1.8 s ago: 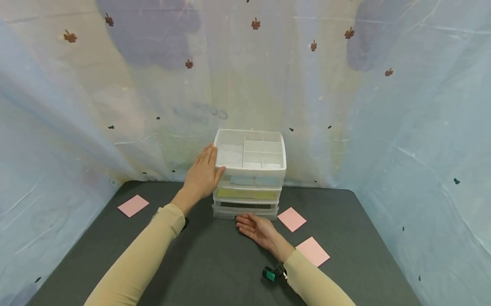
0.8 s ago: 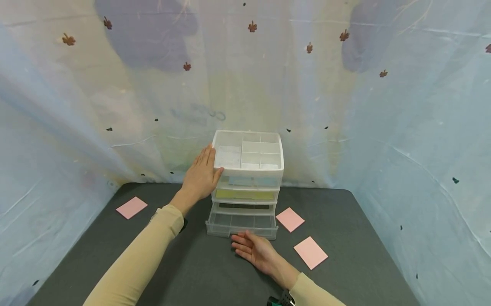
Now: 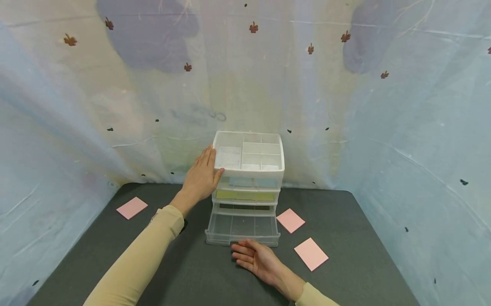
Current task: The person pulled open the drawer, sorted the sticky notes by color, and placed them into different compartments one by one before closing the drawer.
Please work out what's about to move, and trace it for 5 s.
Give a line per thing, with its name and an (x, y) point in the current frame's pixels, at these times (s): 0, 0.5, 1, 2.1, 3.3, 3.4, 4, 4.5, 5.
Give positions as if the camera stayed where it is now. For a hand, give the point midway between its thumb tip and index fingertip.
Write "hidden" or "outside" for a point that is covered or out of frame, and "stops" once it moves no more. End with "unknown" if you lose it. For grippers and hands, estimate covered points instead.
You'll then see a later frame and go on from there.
right hand: (238, 243) (234, 245) (254, 236) (307, 236) (308, 249) (308, 250) (307, 250) (308, 248) (305, 241)

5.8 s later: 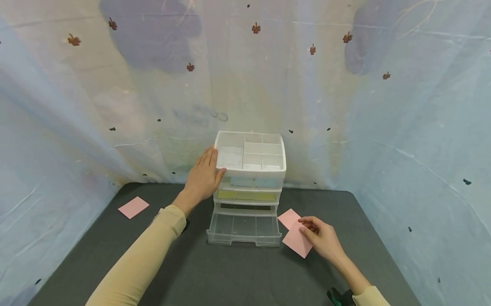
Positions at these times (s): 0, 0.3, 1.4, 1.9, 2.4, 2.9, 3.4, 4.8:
pink sticky note pad: (299, 240) (290, 231) (250, 218) (236, 218) (226, 222) (224, 226) stops
right hand: (297, 227) (288, 218) (245, 207) (230, 207) (219, 212) (216, 216) (216, 218) (220, 220)

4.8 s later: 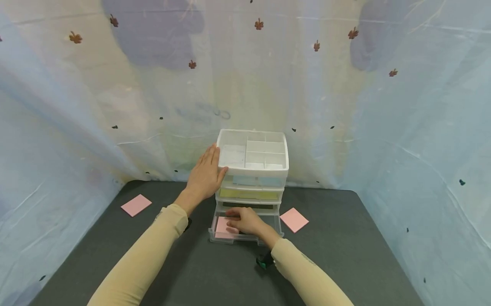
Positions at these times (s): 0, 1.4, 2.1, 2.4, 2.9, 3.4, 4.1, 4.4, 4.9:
right hand: (222, 219) (274, 206) (298, 213) (299, 217) (297, 221) (296, 221) (298, 219) (301, 216) (302, 213)

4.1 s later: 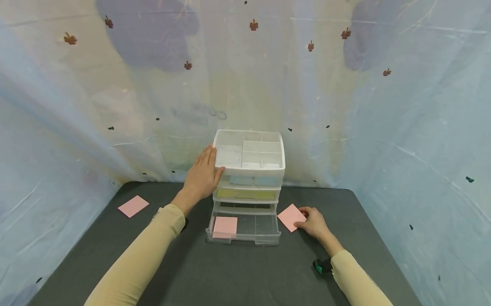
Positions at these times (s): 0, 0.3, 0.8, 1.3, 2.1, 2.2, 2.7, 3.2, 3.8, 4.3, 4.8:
pink sticky note pad: (292, 218) (292, 217) (293, 217) (294, 211) (283, 205) (280, 205) (265, 207) (254, 214) (243, 221) (240, 224) (241, 225)
right hand: (295, 218) (298, 215) (299, 213) (301, 208) (288, 201) (286, 200) (270, 202) (256, 207) (243, 212) (239, 216) (238, 216)

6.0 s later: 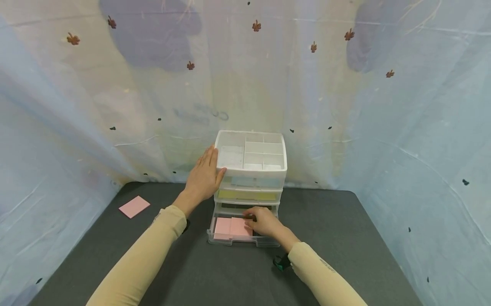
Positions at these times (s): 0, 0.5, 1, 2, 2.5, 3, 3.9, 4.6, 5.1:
right hand: (240, 219) (247, 200) (261, 178) (273, 155) (272, 156) unknown

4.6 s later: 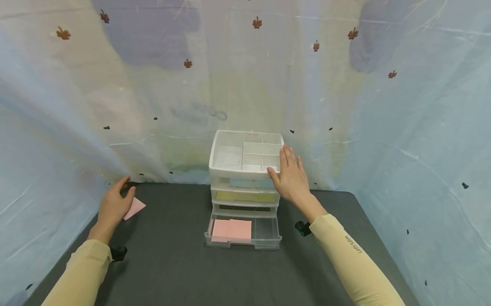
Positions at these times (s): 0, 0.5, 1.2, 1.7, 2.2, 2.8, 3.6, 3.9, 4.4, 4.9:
pink sticky note pad: (134, 207) (134, 207) (131, 207) (131, 207) (132, 208) (135, 211) (146, 208) (156, 206) (173, 200) (189, 199)
left hand: (126, 181) (118, 191) (117, 209) (117, 212) (118, 213) (120, 212) (132, 204) (140, 202) (156, 195) (174, 195)

